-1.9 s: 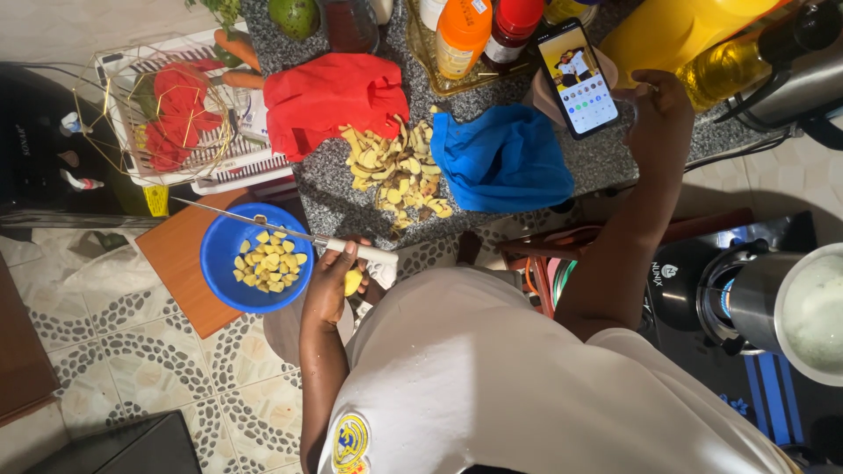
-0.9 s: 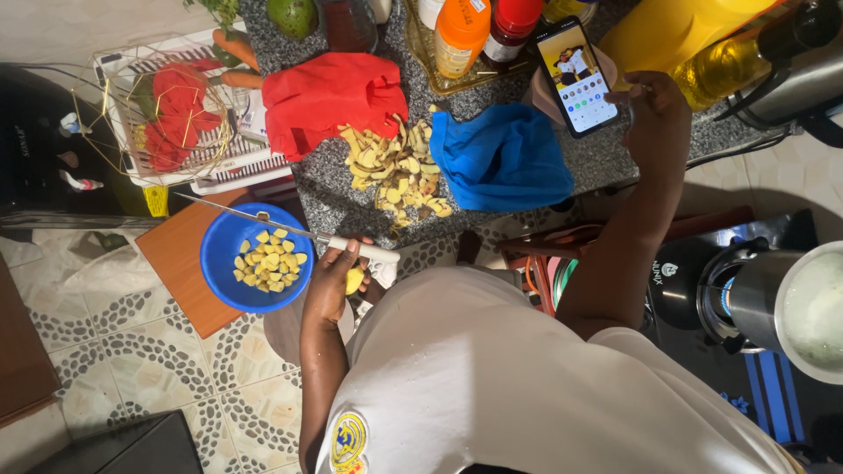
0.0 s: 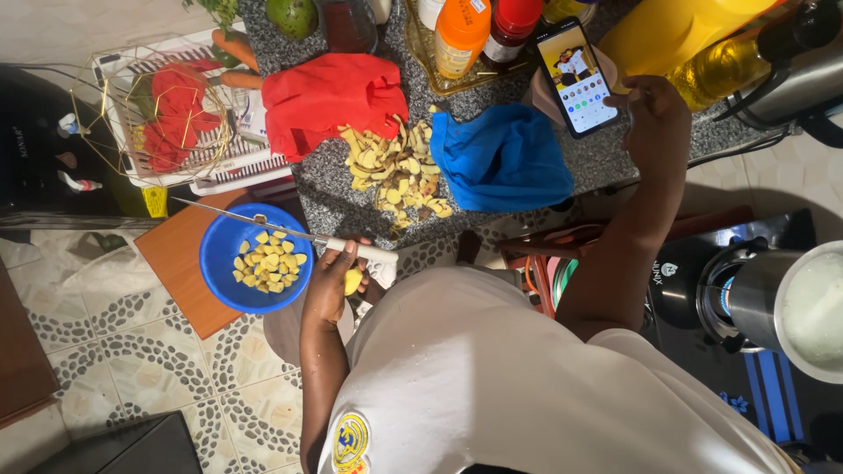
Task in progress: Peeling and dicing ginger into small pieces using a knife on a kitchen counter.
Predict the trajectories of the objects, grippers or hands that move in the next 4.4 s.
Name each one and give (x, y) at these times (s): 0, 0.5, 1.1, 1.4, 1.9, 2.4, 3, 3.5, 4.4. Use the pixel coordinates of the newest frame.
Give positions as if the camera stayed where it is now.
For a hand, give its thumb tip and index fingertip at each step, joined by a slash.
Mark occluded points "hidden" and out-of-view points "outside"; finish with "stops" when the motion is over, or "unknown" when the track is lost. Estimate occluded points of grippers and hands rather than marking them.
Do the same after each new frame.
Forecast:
right hand: (637, 89)/(625, 84) (626, 100)/(615, 100) (619, 119)/(601, 110) (614, 121)/(597, 112) (623, 112)/(608, 109) (635, 104)/(619, 101) (635, 99)/(620, 96) (681, 81)/(633, 110) (680, 82)/(649, 95)

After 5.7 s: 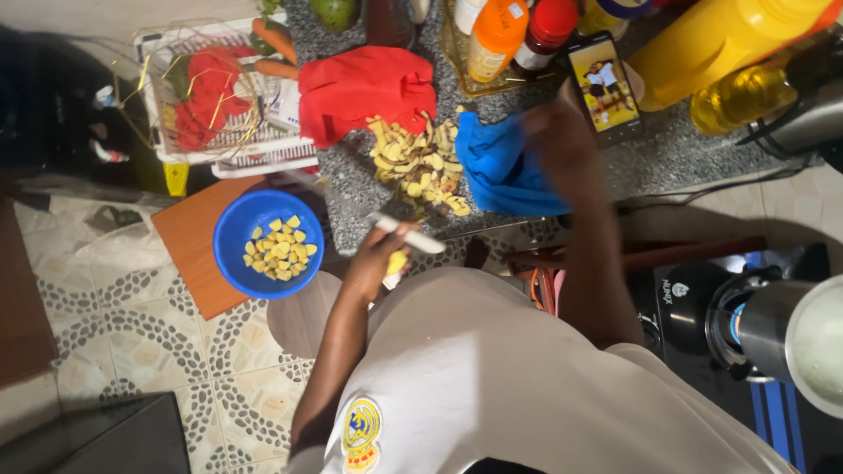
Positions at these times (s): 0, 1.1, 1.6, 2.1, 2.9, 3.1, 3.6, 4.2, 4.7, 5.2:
long kitchen knife with white handle: (378, 219) (410, 172) (406, 179) (409, 178) (393, 202) (406, 175) (407, 175) (399, 191) (404, 177) (392, 189)
peeled yellow ginger piece: (395, 263) (398, 198) (391, 204) (397, 204) (408, 206) (397, 196) (405, 193) (411, 196) (397, 197) (401, 198)
left hand: (403, 228)/(413, 226) (385, 178)/(404, 185) (351, 186)/(392, 192) (359, 189)/(391, 192) (370, 193)/(384, 184) (377, 182)/(403, 172) (398, 176)/(404, 162) (393, 182)/(405, 174) (384, 169)/(395, 161) (383, 175)/(396, 169)
right hand: (544, 136)/(532, 118) (404, 209)/(420, 180) (400, 213)/(412, 190) (390, 214)/(409, 199) (401, 215)/(428, 232) (412, 193)/(420, 221) (395, 211)/(424, 210) (405, 207)/(436, 212) (395, 201)/(411, 207) (392, 199)/(419, 209)

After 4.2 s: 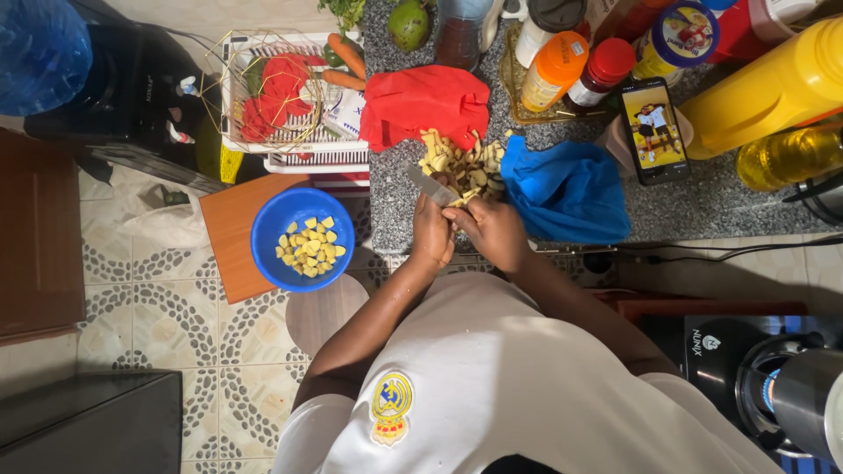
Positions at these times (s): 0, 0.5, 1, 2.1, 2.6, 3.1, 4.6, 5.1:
long kitchen knife with white handle: (444, 196) (454, 182) (439, 192) (461, 156) (382, 220) (362, 225) stops
peeled yellow ginger piece: (453, 204) (442, 201) (442, 205) (450, 246) (421, 248) (401, 245) stops
left hand: (439, 188)/(450, 183) (434, 174)/(445, 168) (430, 181)/(443, 177) (473, 229)/(478, 215) (435, 215)/(442, 215) (408, 213)/(413, 217) (405, 214)/(408, 216) (402, 214)/(406, 217)
right hand: (448, 211)/(476, 221) (441, 202)/(455, 211) (438, 201)/(461, 215) (462, 178)/(464, 187) (688, 151)/(676, 161) (716, 145)/(722, 137) (732, 150)/(728, 145) (713, 159)/(711, 147)

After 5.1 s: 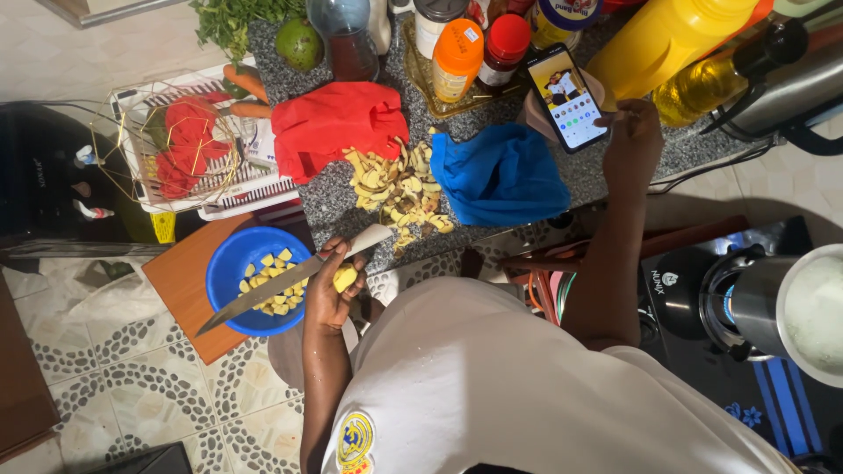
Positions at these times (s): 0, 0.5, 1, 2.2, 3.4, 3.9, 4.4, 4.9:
left hand: (342, 246)/(347, 246) (343, 245)/(347, 243) (348, 245)/(343, 249) (344, 251)/(340, 255) stops
right hand: (623, 118)/(619, 107) (609, 121)/(601, 115) (635, 116)/(628, 113) (626, 114)/(623, 107) stops

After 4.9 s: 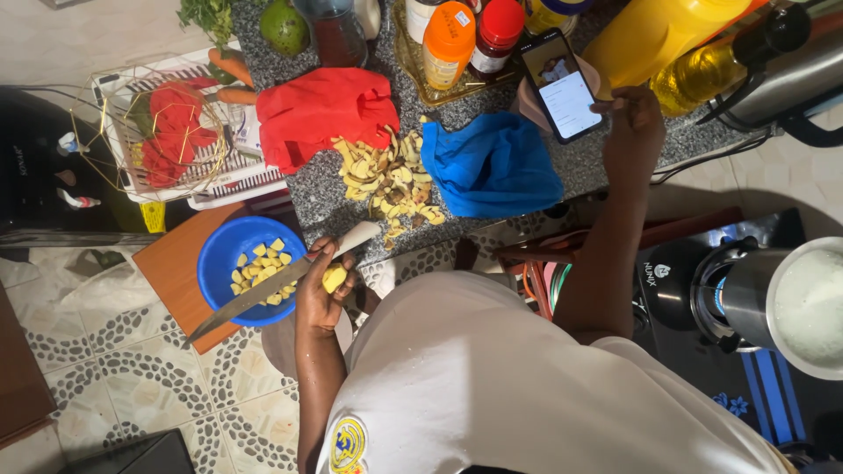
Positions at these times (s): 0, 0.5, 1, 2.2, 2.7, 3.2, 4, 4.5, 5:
left hand: (332, 246)/(327, 251) (328, 248)/(320, 253) (330, 246)/(327, 248) (327, 247)/(330, 245) (329, 246)/(332, 244) (330, 244)/(333, 242) (330, 246)/(323, 251) (339, 246)/(334, 244) (341, 255)/(343, 256)
right hand: (622, 102)/(617, 95) (623, 96)/(619, 87) (617, 95)/(616, 86) (621, 103)/(610, 95) (601, 112)/(589, 113) (623, 103)/(609, 100) (652, 108)/(650, 84) unknown

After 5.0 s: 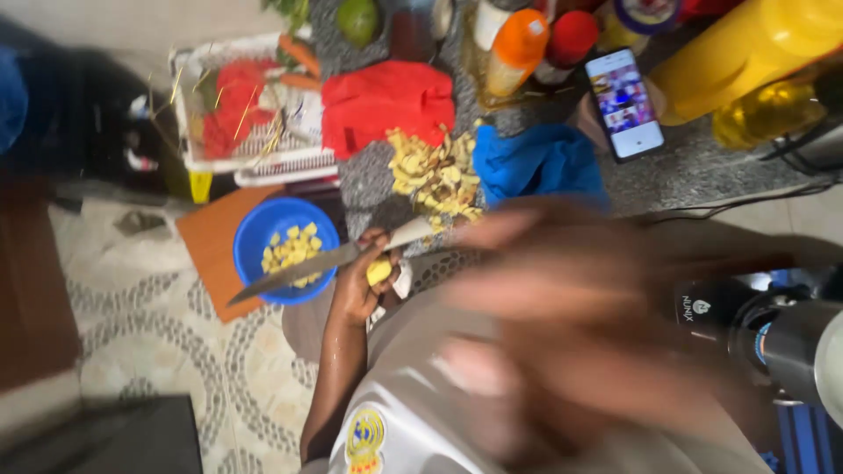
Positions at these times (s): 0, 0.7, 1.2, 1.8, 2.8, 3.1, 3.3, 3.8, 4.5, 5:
long kitchen knife with white handle: (332, 259) (335, 261) (337, 261) (334, 258) (480, 157) (443, 174) (433, 191) (426, 200) (419, 204) (411, 202)
peeled yellow ginger piece: (378, 271) (380, 275) (381, 274) (378, 271) (412, 218) (417, 210) (418, 216) (414, 230) (410, 223) (409, 218)
left hand: (387, 240)/(387, 241) (386, 242)/(389, 241) (386, 242)/(389, 240) (383, 239)/(387, 237) (396, 182)/(421, 198) (388, 174)/(425, 192) (395, 181)/(417, 189) (389, 190)/(413, 204) (382, 199)/(407, 197) (374, 190)/(406, 198)

